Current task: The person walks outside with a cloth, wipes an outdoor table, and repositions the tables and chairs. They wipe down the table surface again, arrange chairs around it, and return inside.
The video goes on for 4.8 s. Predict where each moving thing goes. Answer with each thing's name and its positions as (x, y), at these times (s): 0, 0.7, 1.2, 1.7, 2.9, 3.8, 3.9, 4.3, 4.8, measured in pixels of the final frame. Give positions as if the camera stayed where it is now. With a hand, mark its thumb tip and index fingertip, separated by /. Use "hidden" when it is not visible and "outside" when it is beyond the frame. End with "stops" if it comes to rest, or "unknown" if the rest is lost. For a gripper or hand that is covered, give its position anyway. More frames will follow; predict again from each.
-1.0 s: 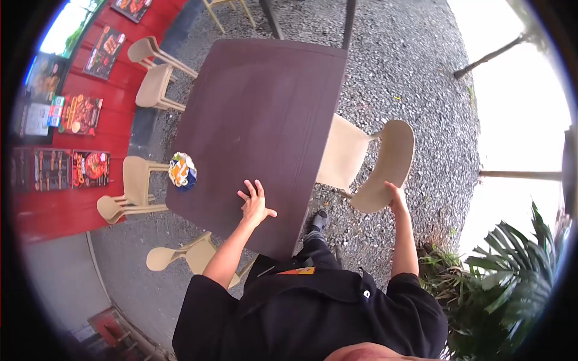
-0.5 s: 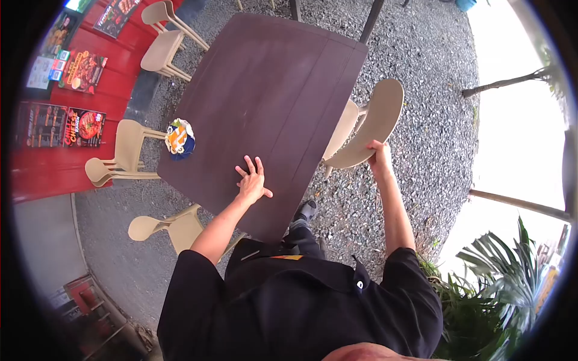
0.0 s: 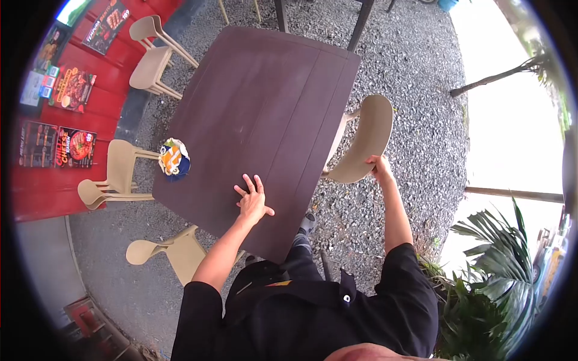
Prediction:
beige plastic chair: (180, 253) (180, 253) (182, 277) (197, 299) (211, 240) (181, 230) (181, 230) hidden hidden
blue, white and orange cloth: (174, 159) (174, 159) (174, 159) (174, 159) (174, 159) (174, 159) (174, 159) (197, 142) (145, 196)
left hand: (272, 214)/(255, 175) (150, 249)/(139, 242) (145, 282)/(141, 274) (165, 315)/(163, 310) (192, 273)/(196, 267) (138, 269)/(141, 268) (138, 264)/(140, 263) (128, 257)/(129, 255) (135, 282)/(137, 280)
right hand: (368, 160)/(369, 155) (310, 282)/(316, 274) (298, 320)/(299, 316) (318, 340)/(317, 336) (283, 333)/(284, 329) (140, 207)/(136, 197) (144, 193)/(144, 183) (161, 160)/(165, 154) (122, 206)/(125, 201)

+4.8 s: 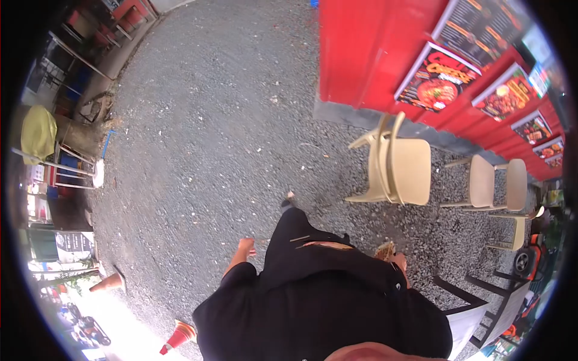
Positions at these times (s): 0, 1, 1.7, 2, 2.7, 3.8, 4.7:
blue, white and orange cloth: (386, 252) (287, 54) (291, 33) (290, 9) outside outside hidden
left hand: (253, 239)/(255, 237) (206, 93)/(208, 96) (234, 3)/(236, 4) outside/(239, 1) outside outside outside
right hand: (391, 255)/(396, 256) (280, 33)/(287, 34) (274, 17)/(279, 18) outside outside outside outside

